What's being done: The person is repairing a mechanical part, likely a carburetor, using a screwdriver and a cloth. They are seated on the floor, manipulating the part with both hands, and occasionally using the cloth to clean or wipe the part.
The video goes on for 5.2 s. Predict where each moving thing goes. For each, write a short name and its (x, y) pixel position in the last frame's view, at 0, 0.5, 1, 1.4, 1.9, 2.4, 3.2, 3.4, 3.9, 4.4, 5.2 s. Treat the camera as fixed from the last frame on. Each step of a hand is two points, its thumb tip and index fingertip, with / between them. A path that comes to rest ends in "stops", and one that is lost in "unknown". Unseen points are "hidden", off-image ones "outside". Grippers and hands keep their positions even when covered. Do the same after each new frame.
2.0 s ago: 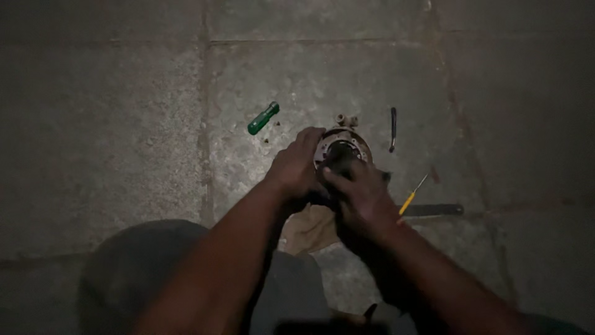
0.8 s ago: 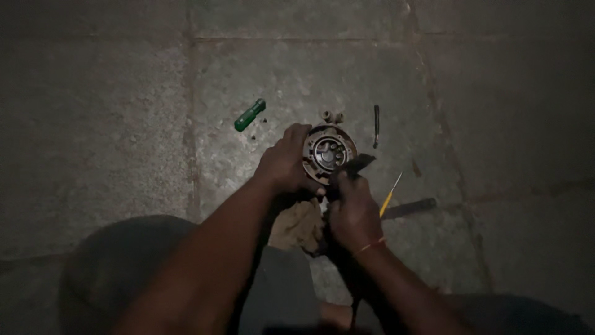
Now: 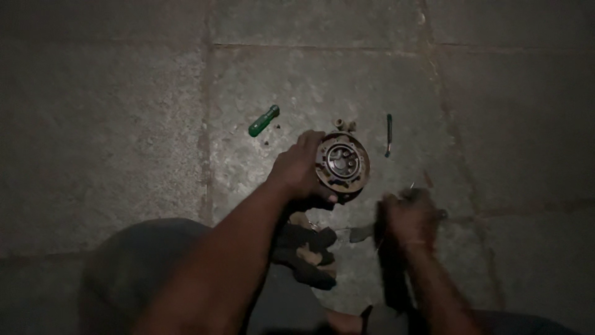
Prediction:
yellow double-ended screwdriver shaft: (403, 207) (418, 189) (387, 153) (392, 157) (381, 152) (379, 151) (384, 152) (392, 148) (384, 150) (374, 158) (382, 155)
right hand: (377, 202)/(393, 200) (428, 173)/(429, 174) (380, 153)/(380, 150) (371, 154)/(372, 156) (365, 150)/(367, 153) (366, 149)/(368, 153) (367, 149)/(366, 151) (369, 146)/(366, 150) (367, 149)/(368, 152) (352, 162)/(352, 162) (356, 158)/(353, 162)

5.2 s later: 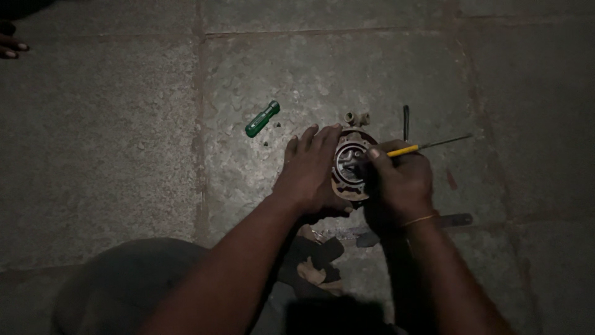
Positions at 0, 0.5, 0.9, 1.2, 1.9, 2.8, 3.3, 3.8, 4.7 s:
yellow double-ended screwdriver shaft: (398, 153) (396, 153) (401, 155) (398, 152) (389, 146) (403, 156) (405, 157) (423, 158) (424, 149)
right hand: (370, 154)/(367, 158) (367, 156)/(367, 158) (376, 146)/(368, 153) (374, 148)/(367, 152) (367, 149)/(368, 154) (377, 149)/(376, 155) (383, 153)/(384, 154) (393, 151)/(387, 158) (401, 145)/(399, 149)

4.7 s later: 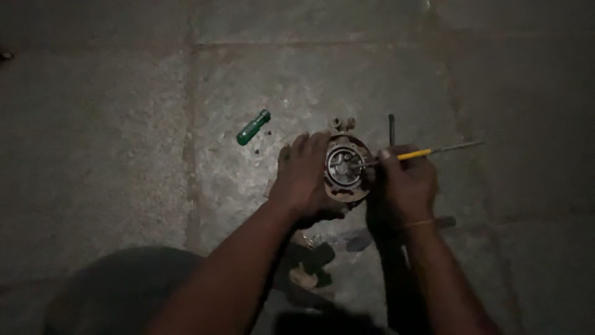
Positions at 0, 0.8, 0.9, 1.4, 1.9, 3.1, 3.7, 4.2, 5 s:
round metal mechanical housing: (347, 167) (340, 167) (342, 168) (342, 168) (349, 149) (328, 153) (343, 169) (352, 171) (356, 175)
yellow double-ended screwdriver shaft: (408, 155) (380, 148) (394, 157) (395, 169) (415, 152) (434, 152) (420, 148) (422, 145) (404, 177)
left hand: (344, 212)/(326, 134) (339, 211)/(321, 133) (339, 212)/(321, 133) (340, 160)/(305, 133) (322, 148)/(334, 123) (305, 157)/(295, 160) (324, 209)/(321, 202) (349, 210)/(323, 140) (348, 218)/(329, 144)
right hand: (387, 152)/(385, 156) (361, 148)/(357, 155) (376, 147)/(369, 152) (381, 171)/(378, 178) (402, 155)/(392, 149) (433, 140)/(416, 137) (422, 140)/(400, 141) (403, 144)/(403, 137) (379, 171)/(382, 169)

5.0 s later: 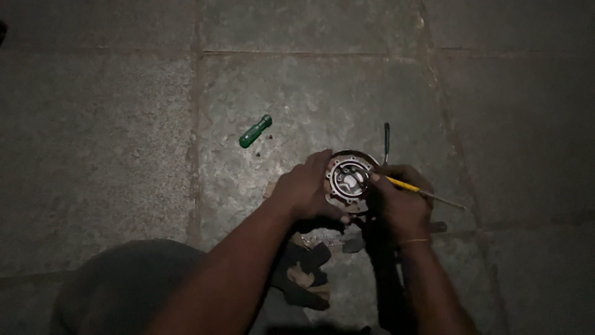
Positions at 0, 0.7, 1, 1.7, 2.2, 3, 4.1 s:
yellow double-ended screwdriver shaft: (399, 183) (365, 196) (377, 190) (382, 192) (377, 189) (375, 188) (381, 184)
right hand: (375, 177)/(377, 175) (353, 188)/(355, 182) (357, 184)/(360, 180) (357, 181)/(358, 182) (356, 180)/(360, 181) (355, 184)/(358, 180) (362, 183)/(368, 181)

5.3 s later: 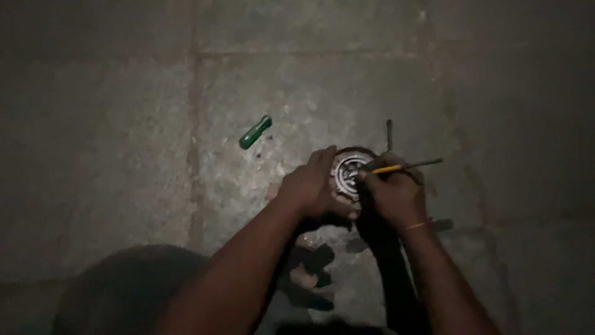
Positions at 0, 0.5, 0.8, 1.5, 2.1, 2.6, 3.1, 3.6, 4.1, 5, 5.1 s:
yellow double-ended screwdriver shaft: (383, 170) (395, 168) (393, 173) (397, 182) (389, 181) (392, 171) (387, 169) (411, 154) (394, 151) (406, 167) (406, 169)
right hand: (363, 177)/(371, 174) (374, 168)/(379, 168) (370, 171)/(377, 172) (379, 173)/(385, 177) (370, 171)/(372, 170) (373, 166)/(375, 168) (366, 166)/(370, 167) (384, 156)/(390, 159) (370, 157)/(379, 157) (379, 167)/(385, 169) (378, 170)/(383, 170)

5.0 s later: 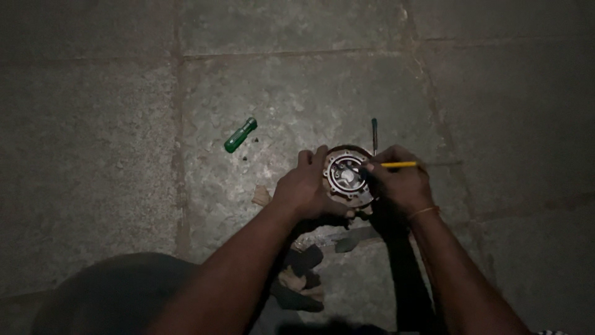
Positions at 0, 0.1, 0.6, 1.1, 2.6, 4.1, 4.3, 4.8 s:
yellow double-ended screwdriver shaft: (394, 165) (394, 167) (383, 172) (379, 182) (372, 168) (366, 169) (359, 168) (371, 165)
right hand: (368, 166)/(374, 167) (367, 169)/(372, 169) (358, 175)/(361, 169) (360, 181)/(362, 175) (348, 172)/(355, 169) (345, 171)/(352, 164) (344, 173)/(349, 162) (351, 168)/(358, 165)

